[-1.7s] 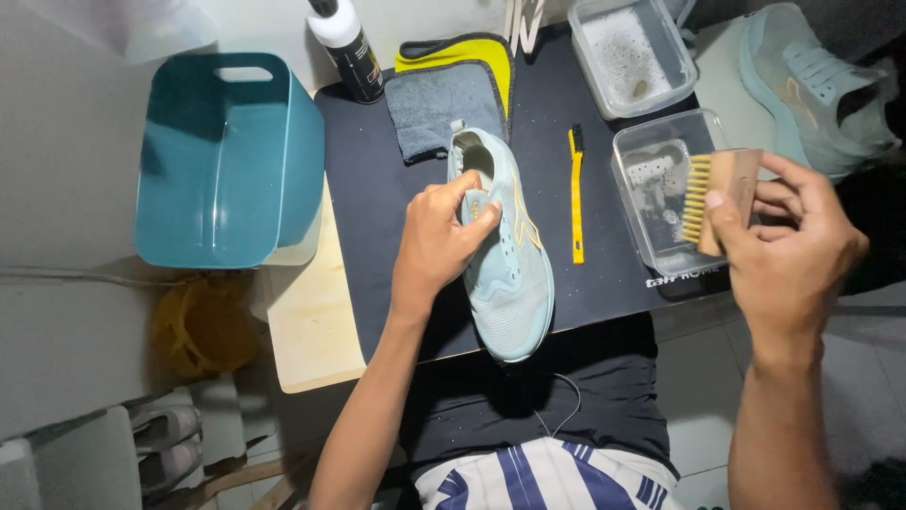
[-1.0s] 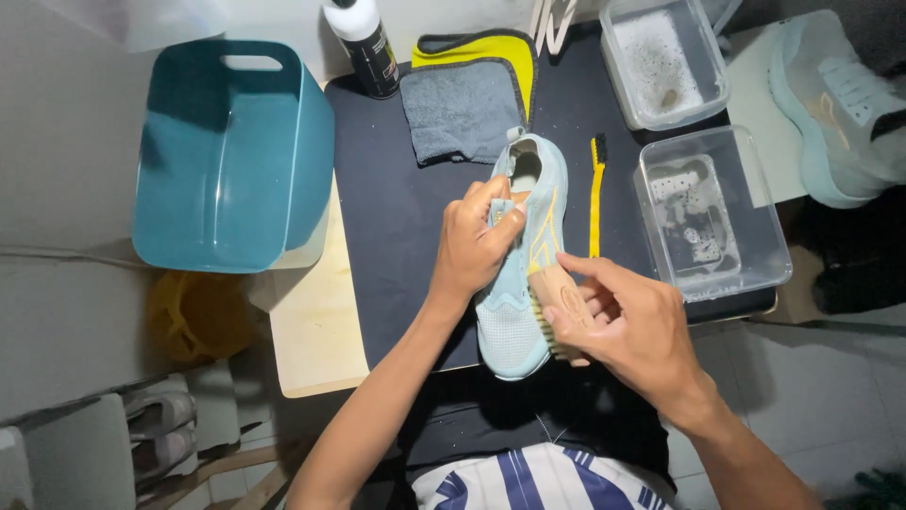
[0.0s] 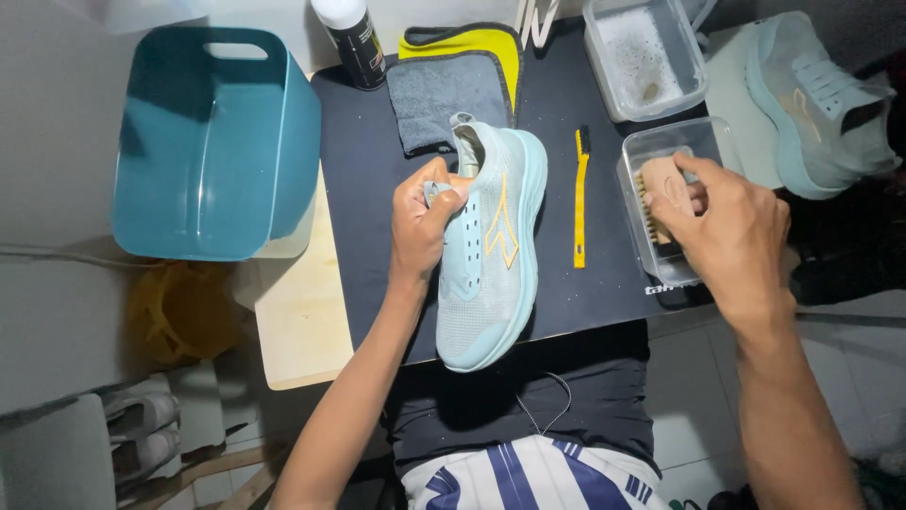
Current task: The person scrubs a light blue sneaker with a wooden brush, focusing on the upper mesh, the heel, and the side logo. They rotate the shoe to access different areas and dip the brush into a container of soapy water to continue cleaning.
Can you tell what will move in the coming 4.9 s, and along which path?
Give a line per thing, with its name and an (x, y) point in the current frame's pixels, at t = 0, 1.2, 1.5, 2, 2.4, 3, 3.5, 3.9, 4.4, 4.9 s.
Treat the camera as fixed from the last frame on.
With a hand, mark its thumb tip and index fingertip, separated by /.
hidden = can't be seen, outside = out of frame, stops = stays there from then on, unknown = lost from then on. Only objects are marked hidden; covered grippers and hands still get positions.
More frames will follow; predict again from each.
light blue unlaced sneaker: (490, 246) (499, 252) (492, 251) (483, 253) (485, 252) (496, 260) (501, 263) (503, 263) stops
wooden scrub brush with yellow bristles: (662, 198) (545, 297) (535, 258) (528, 248) (560, 180) (519, 176) (515, 185) (519, 167) (503, 191) (510, 190)
left hand: (459, 189)/(428, 207) (476, 184)/(458, 219) (461, 179)/(445, 217) (437, 178)/(424, 214) (455, 182)/(430, 213) (485, 134)/(467, 193) (472, 141)/(465, 197) (481, 147)/(473, 202) (451, 134)/(470, 177) (483, 166)/(467, 210)
right hand: (654, 202)/(679, 157) (536, 292)/(550, 240) (521, 255)/(547, 203) (521, 243)/(541, 192) (552, 188)/(581, 124) (513, 170)/(531, 121) (510, 178)/(532, 135) (513, 159)/(540, 115) (499, 184)/(521, 145) (506, 186)/(521, 142)

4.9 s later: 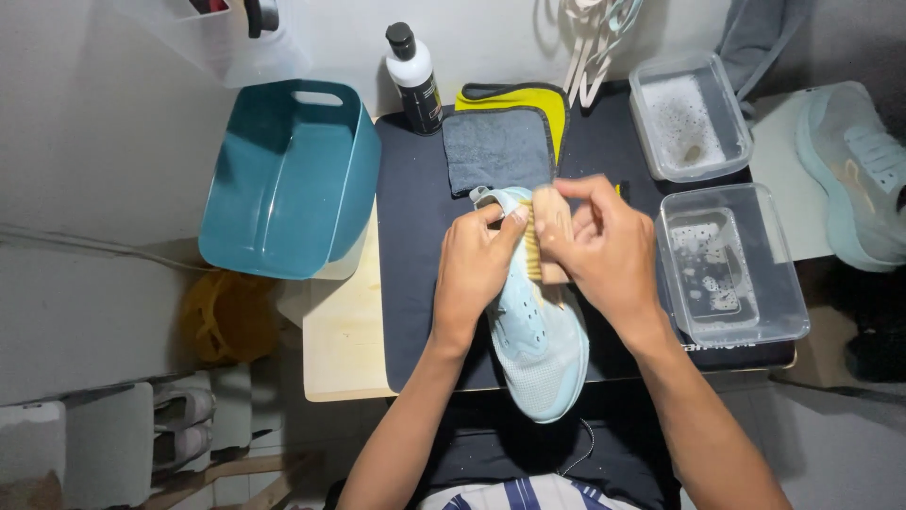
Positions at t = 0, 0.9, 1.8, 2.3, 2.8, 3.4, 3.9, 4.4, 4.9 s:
light blue unlaced sneaker: (534, 309) (531, 305) (502, 319) (502, 294) (495, 295) (509, 293) (496, 286) (493, 284) (488, 292)
wooden scrub brush with yellow bristles: (548, 235) (581, 337) (564, 265) (548, 225) (538, 248) (510, 367) (487, 369) (497, 315) (504, 296)
left hand: (524, 211)/(506, 250) (510, 222)/(496, 258) (525, 231)/(498, 260) (520, 190)/(497, 229) (522, 200)/(494, 239) (522, 207)/(513, 233) (509, 202)/(469, 224) (504, 204)/(496, 223) (507, 203)/(501, 226)
right hand: (544, 231)/(561, 192) (571, 332)/(583, 292) (558, 254)/(574, 209) (533, 237)/(540, 192) (512, 268)/(517, 246) (480, 397)/(479, 387) (465, 406)/(459, 387) (475, 353)/(469, 339) (480, 336)/(478, 314)

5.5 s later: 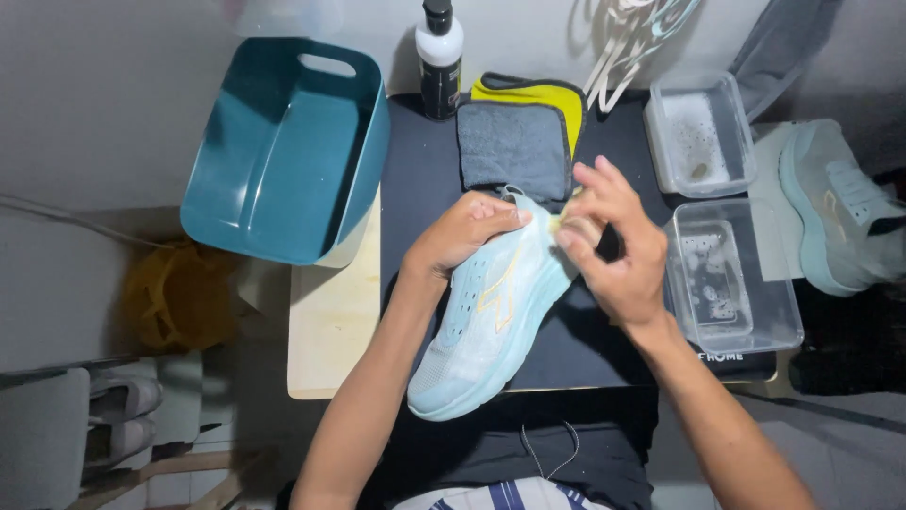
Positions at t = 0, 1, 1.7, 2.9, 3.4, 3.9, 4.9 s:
light blue unlaced sneaker: (493, 307) (481, 313) (499, 320) (540, 325) (540, 335) (532, 342) (503, 370)
wooden scrub brush with yellow bristles: (579, 227) (562, 257) (528, 325) (579, 224) (527, 298) (530, 283) (547, 242)
left hand: (531, 216)/(527, 235) (533, 223)/(525, 248) (520, 205)/(514, 238) (508, 317)/(551, 238) (501, 320)/(551, 251) (500, 315)/(540, 260) (530, 336)/(512, 303)
right hand: (560, 230)/(568, 210) (528, 268)/(540, 246) (505, 369)/(496, 331) (554, 247)/(583, 191) (494, 344)/(508, 275) (500, 329)/(511, 269) (527, 280)/(530, 232)

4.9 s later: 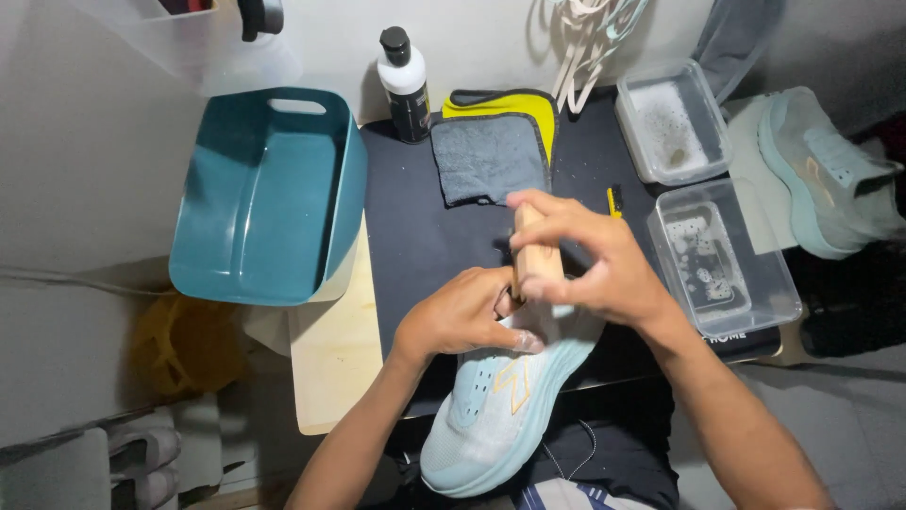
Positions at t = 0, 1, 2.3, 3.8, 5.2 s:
light blue unlaced sneaker: (510, 380) (471, 309) (453, 308) (470, 316) (466, 314)
wooden scrub brush with yellow bristles: (535, 251) (588, 267) (579, 289) (603, 304) (590, 301)
left hand: (533, 343)/(511, 311) (501, 323)/(496, 317) (556, 308)/(548, 302) (578, 332)/(569, 315) (556, 318)/(555, 316)
right hand: (520, 291)/(517, 242) (630, 286)/(592, 242) (563, 339)/(569, 288) (585, 354)/(583, 297) (569, 325)/(580, 293)

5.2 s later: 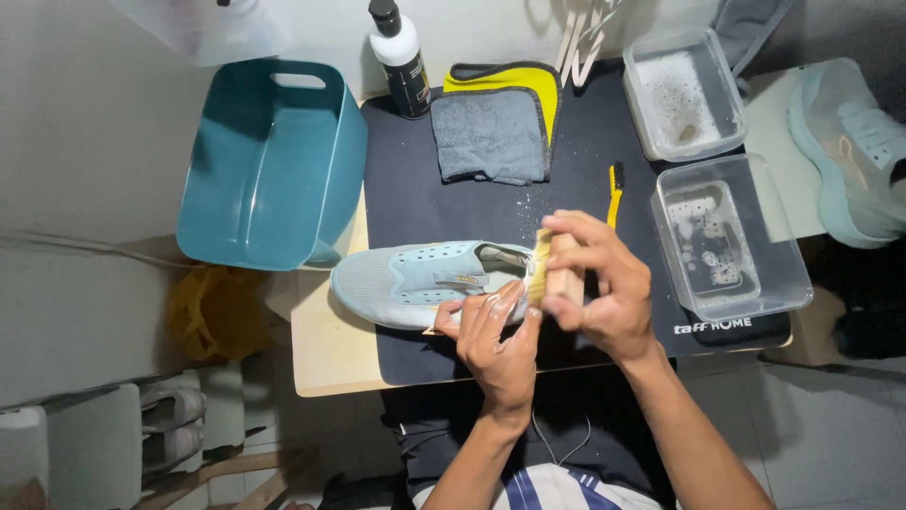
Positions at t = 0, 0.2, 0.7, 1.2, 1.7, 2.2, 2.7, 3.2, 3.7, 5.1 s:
light blue unlaced sneaker: (439, 285) (439, 282) (448, 288) (454, 293) (454, 297) (453, 294) (450, 299) (446, 298) (447, 301) (463, 298)
wooden scrub brush with yellow bristles: (558, 272) (589, 240) (576, 283) (542, 357) (579, 290) (550, 346) (539, 341) (553, 313) (523, 365) (559, 269)
left hand: (531, 292)/(527, 288) (541, 289)/(529, 266) (499, 290)/(507, 281) (502, 297)/(519, 288) (508, 297)/(522, 294) (510, 292)/(521, 293) (504, 294)/(515, 299) (489, 302)/(502, 301) (499, 321)/(517, 315) (493, 309)/(507, 303)
right hand: (535, 296)/(549, 264) (590, 252)/(596, 228) (553, 323)/(577, 288) (507, 413)/(521, 379) (544, 319)/(572, 286) (512, 391)/(534, 350) (502, 393)/(517, 356) (530, 364)/(547, 316) (488, 426)/(494, 380) (549, 277)/(551, 248)

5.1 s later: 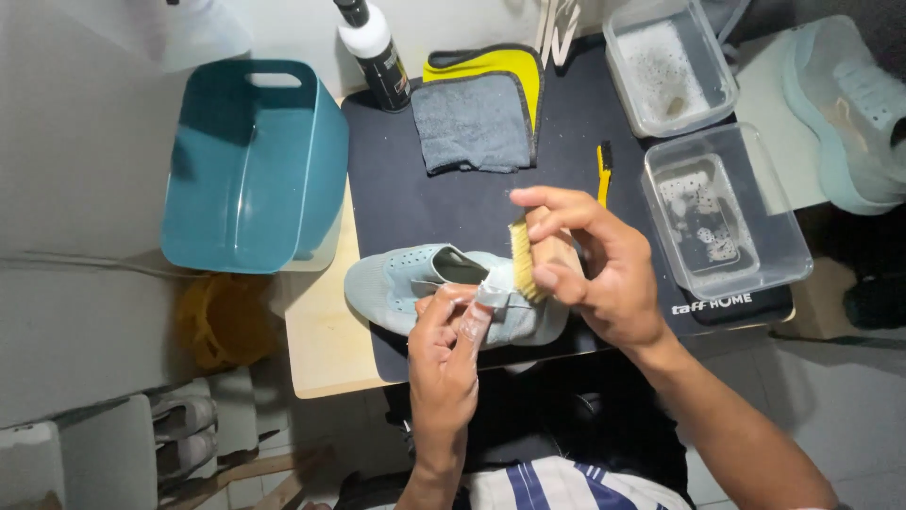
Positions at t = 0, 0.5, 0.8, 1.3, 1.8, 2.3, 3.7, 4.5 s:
light blue unlaced sneaker: (452, 295) (433, 281) (440, 280) (448, 266) (449, 278) (445, 284) (471, 266) (464, 289)
wooden scrub brush with yellow bristles: (545, 259) (544, 280) (556, 278) (560, 270) (582, 226) (541, 333) (519, 345) (565, 259)
left hand: (482, 304)/(497, 297) (491, 317)/(493, 304) (505, 309)/(509, 295) (525, 306)/(538, 285) (523, 294)/(507, 330) (503, 329)/(509, 335) (509, 264)/(502, 294) (527, 290)/(553, 257)
right hand: (535, 268)/(536, 239) (526, 325)/(544, 274) (542, 324)/(562, 275) (535, 301)/(564, 264) (558, 254)/(591, 225) (524, 418)/(551, 354) (489, 423)/(491, 368) (534, 307)/(550, 249)

